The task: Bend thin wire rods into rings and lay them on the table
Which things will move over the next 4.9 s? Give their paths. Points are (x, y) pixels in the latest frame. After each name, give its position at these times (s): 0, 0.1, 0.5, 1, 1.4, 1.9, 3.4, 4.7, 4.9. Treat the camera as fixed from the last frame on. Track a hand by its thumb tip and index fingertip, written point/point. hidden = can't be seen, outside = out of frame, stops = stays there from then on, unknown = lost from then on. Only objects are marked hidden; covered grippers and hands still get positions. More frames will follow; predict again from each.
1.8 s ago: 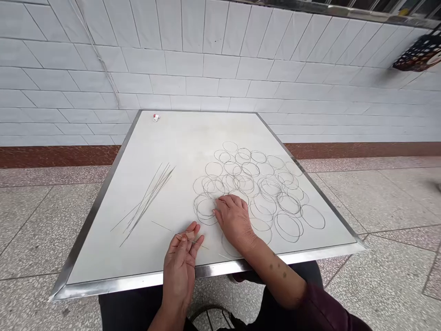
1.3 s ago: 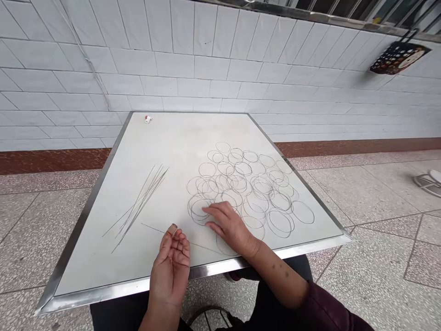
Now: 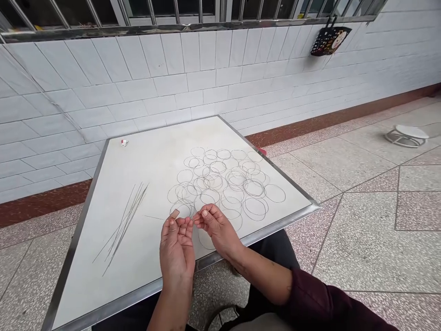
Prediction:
left hand: (172, 218)/(173, 213) (171, 218)/(172, 213) (172, 217)/(175, 213) (178, 219)/(184, 216) (185, 224)/(193, 230) (187, 224)/(193, 221) (182, 215)/(186, 204) (189, 220)/(194, 225) (190, 221)/(194, 225)
right hand: (202, 210)/(201, 216) (201, 211)/(200, 216) (200, 214)/(193, 213) (199, 220)/(184, 216) (194, 230)/(182, 231) (196, 227)/(186, 227) (196, 216)/(190, 215) (194, 221)/(188, 218) (195, 222)/(190, 221)

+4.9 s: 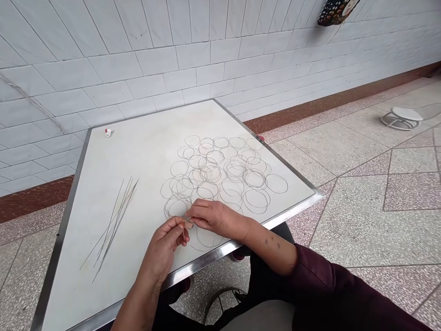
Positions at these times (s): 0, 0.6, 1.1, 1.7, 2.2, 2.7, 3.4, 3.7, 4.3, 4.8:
thin wire rod: (187, 223) (190, 220) (191, 222) (188, 224) (191, 229) (194, 233) (197, 240) (197, 238) (199, 240) (198, 233)
left hand: (186, 222)/(191, 225) (185, 220)/(189, 216) (193, 226)/(186, 214) (190, 228)/(182, 215) (191, 230)/(185, 218) (193, 231)/(191, 218) (200, 240)/(198, 219) (199, 242)/(195, 218) (202, 241)/(197, 219) (201, 236)/(198, 216)
right hand: (191, 222)/(186, 221) (199, 219)/(193, 224) (195, 221)/(189, 215) (194, 224)/(189, 222) (195, 230)/(187, 227) (196, 233)/(193, 236) (198, 237)/(197, 245) (199, 236)/(196, 243) (200, 235)/(195, 245) (200, 231)/(196, 237)

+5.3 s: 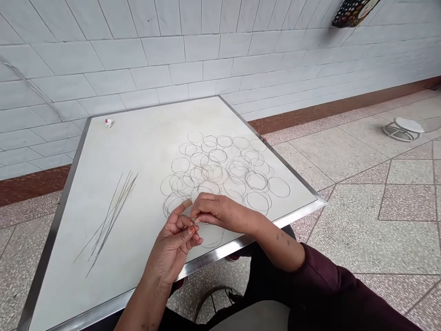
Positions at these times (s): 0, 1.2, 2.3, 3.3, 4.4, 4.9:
thin wire rod: (194, 223) (195, 179) (197, 178) (195, 177) stops
left hand: (197, 228)/(189, 204) (197, 183)/(193, 171) (195, 182)/(187, 170) (190, 181)/(180, 170) (185, 180)/(176, 170) (186, 180)/(176, 170)
right hand: (196, 221)/(192, 223) (201, 174)/(199, 176) (201, 172)/(203, 175) (205, 166)/(199, 173) (207, 165)/(200, 172) (204, 167)/(202, 173)

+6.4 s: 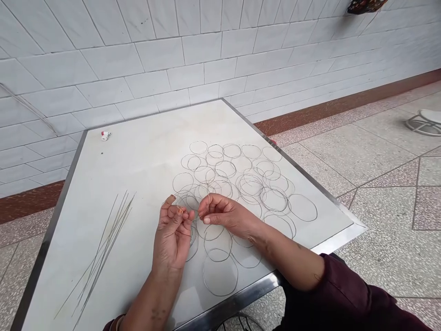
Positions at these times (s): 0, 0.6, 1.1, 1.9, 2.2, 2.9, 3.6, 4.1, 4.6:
thin wire rod: (194, 206) (199, 204) (198, 204) (199, 203) (197, 204) (206, 213) (206, 217) stops
left hand: (185, 210)/(172, 198) (189, 210)/(180, 202) (189, 211)/(179, 203) (187, 210)/(178, 203) (188, 210)/(176, 201) (207, 219)/(194, 196) (207, 224)/(201, 200) (209, 227)/(207, 207) (207, 224)/(202, 203)
right hand: (203, 221)/(201, 213) (197, 221)/(196, 220) (197, 221)/(198, 221) (196, 220)/(198, 220) (201, 221)/(200, 207) (206, 219)/(201, 217) (210, 222)/(203, 225) (211, 221)/(207, 230) (210, 219)/(205, 226)

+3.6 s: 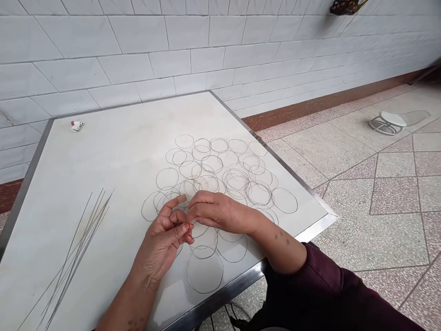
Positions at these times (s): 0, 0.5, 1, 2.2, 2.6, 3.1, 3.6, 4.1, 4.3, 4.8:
left hand: (191, 223)/(185, 198) (193, 226)/(191, 205) (191, 223)/(187, 201) (189, 218)/(182, 199) (189, 218)/(181, 200) (188, 216)/(182, 201) (189, 217)/(184, 202) (191, 221)/(185, 203) (193, 223)/(189, 206) (191, 225)/(190, 207)
right hand: (194, 221)/(187, 224) (194, 221)/(191, 229) (194, 218)/(189, 225) (194, 217)/(194, 219) (195, 218)/(190, 219) (194, 220)/(190, 219) (193, 219)/(194, 220) (196, 220)/(197, 222) (195, 219)/(197, 221) (196, 225)/(191, 226)

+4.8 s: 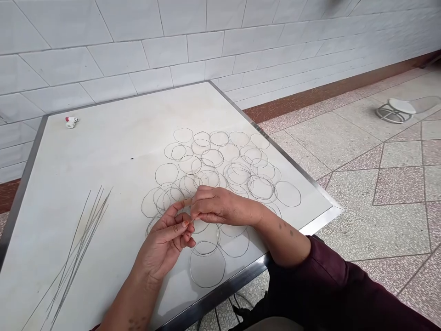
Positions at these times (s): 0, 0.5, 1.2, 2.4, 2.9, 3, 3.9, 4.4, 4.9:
thin wire rod: (190, 217) (189, 217) (193, 219) (193, 216) (194, 220) (195, 222) (192, 212) (192, 214) (183, 206)
left hand: (191, 222)/(190, 204) (190, 221)/(193, 205) (194, 225)/(192, 202) (193, 220)/(189, 200) (197, 221)/(194, 201) (199, 223)/(194, 201) (195, 221)/(182, 191) (195, 221)/(187, 193) (175, 215)/(159, 189)
right hand: (196, 222)/(191, 223) (195, 223)/(192, 225) (196, 223)/(191, 216) (197, 215)/(190, 219) (198, 222)/(195, 226) (198, 223)/(196, 227) (193, 212)/(190, 209) (194, 209)/(191, 211) (200, 208)/(191, 188)

